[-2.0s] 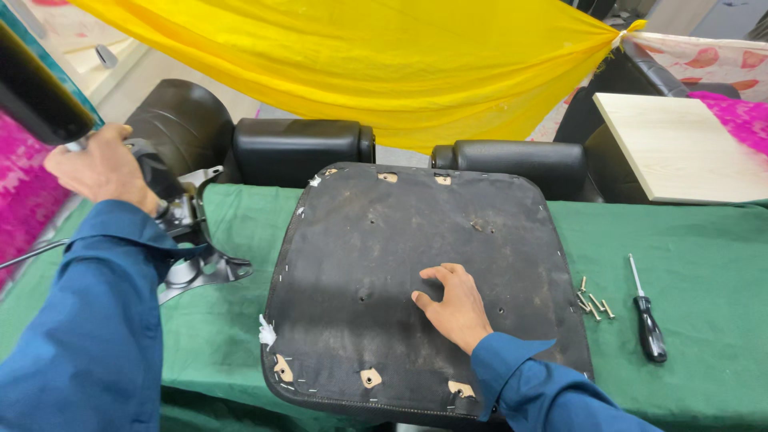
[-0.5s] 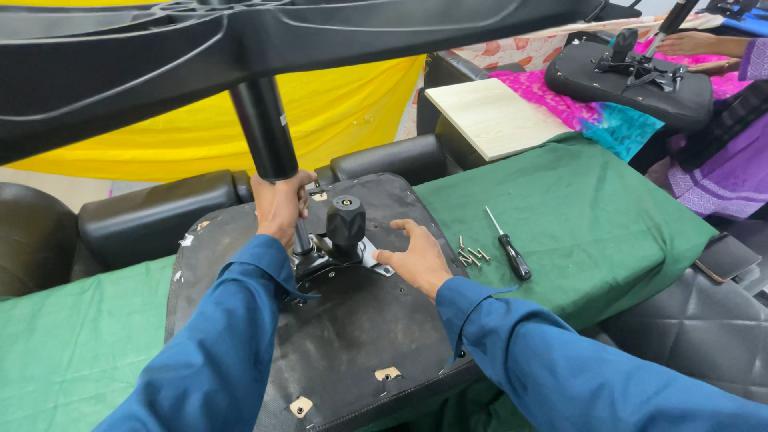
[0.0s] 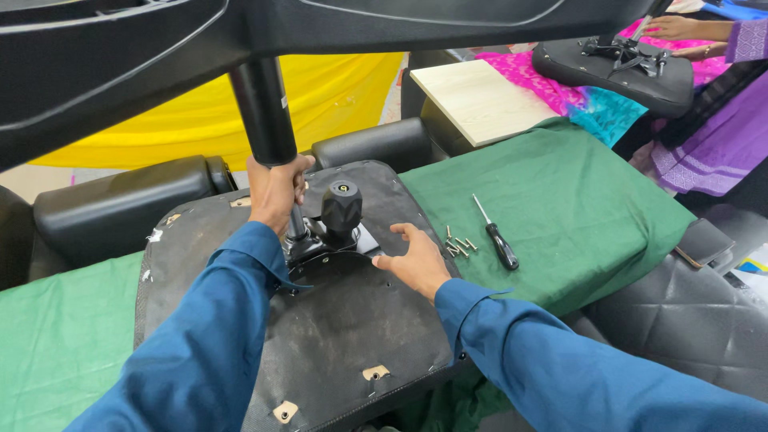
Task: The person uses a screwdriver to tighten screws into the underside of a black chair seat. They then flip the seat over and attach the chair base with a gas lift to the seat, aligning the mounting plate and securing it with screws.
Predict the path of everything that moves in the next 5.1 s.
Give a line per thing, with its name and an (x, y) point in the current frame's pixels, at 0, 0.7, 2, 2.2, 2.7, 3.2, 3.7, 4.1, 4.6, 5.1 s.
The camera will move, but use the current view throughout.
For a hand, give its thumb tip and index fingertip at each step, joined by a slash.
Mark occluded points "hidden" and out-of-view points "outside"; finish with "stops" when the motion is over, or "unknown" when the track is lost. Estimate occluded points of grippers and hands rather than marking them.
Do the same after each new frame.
black chair base with gas lift and mounting plate: (264, 110) (269, 128) (271, 128) (270, 132) (285, 136) stops
left hand: (309, 161)/(298, 175) (317, 168)/(305, 177) (270, 321)/(231, 303) (269, 315)/(231, 301) (272, 315)/(243, 301) (271, 314)/(242, 299) (269, 314)/(238, 303) (264, 314)/(235, 300) stops
right hand: (378, 263)/(395, 228) (377, 261)/(392, 229) (380, 271)/(384, 253) (376, 273)/(383, 248) (337, 220)/(350, 196) (340, 217)/(351, 197) (355, 235)/(373, 206) (377, 286)/(395, 246) (380, 287)/(388, 256) (376, 268)/(385, 245)

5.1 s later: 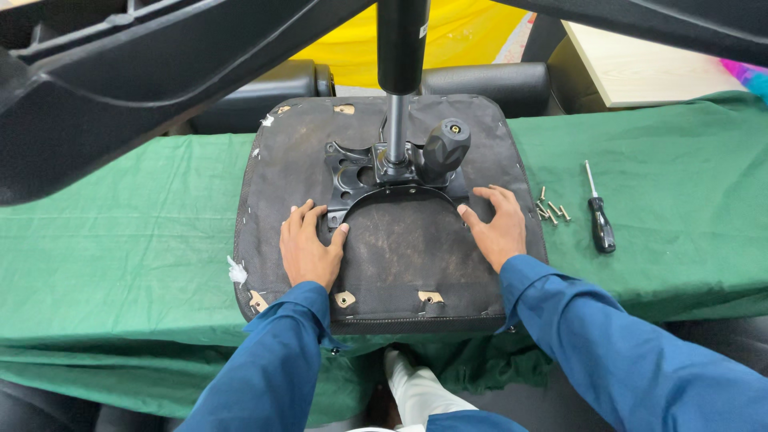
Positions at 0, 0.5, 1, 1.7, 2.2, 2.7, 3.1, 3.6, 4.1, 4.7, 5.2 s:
right hand: (460, 211)/(475, 191) (440, 151)/(463, 123) (442, 147)/(457, 126) (443, 147)/(455, 130) (443, 150)/(458, 131) (443, 149)/(456, 131) (444, 147)/(454, 131) (441, 149)/(453, 133) (441, 152)/(454, 136) (440, 152)/(454, 136) (488, 195)/(489, 183)

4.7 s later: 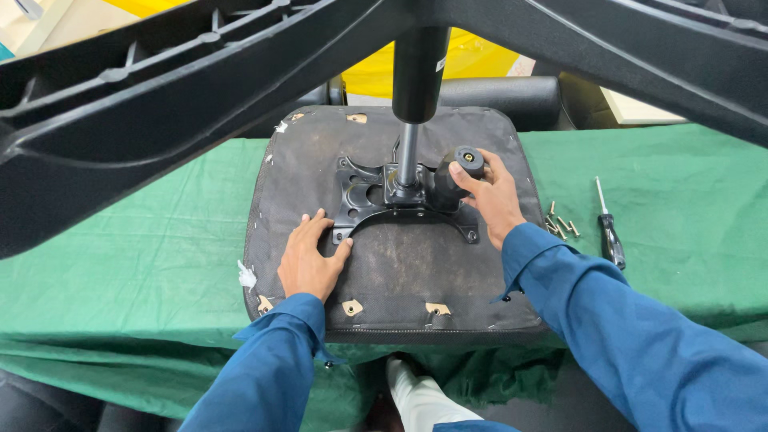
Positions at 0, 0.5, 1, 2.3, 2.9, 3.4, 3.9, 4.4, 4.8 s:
right hand: (454, 168)/(468, 152) (499, 211)/(500, 199) (474, 194)/(489, 167) (477, 247)/(488, 215) (472, 251)/(487, 216) (474, 250)/(489, 217) (476, 257)/(491, 220) (474, 252)/(492, 217) (479, 247)/(494, 219)

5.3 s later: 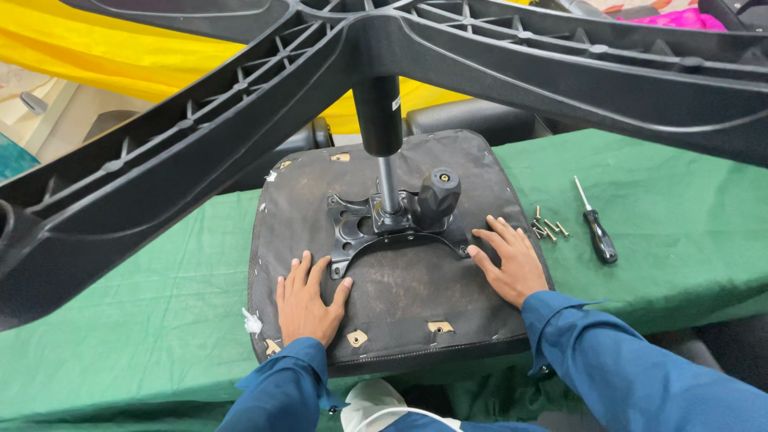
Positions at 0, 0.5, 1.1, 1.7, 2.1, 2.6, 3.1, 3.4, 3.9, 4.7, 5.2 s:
silver screw: (562, 228) hidden hidden (575, 215) (469, 244) (462, 245) (455, 239) (456, 241) (456, 243) stops
right hand: (471, 252)/(477, 230) (550, 220)/(554, 214) (561, 240)/(561, 230) (559, 209)/(556, 206) (475, 237)/(470, 233) (463, 239)/(466, 236) (453, 242)/(463, 239) (454, 245)/(465, 242) (455, 249)/(463, 240) stops

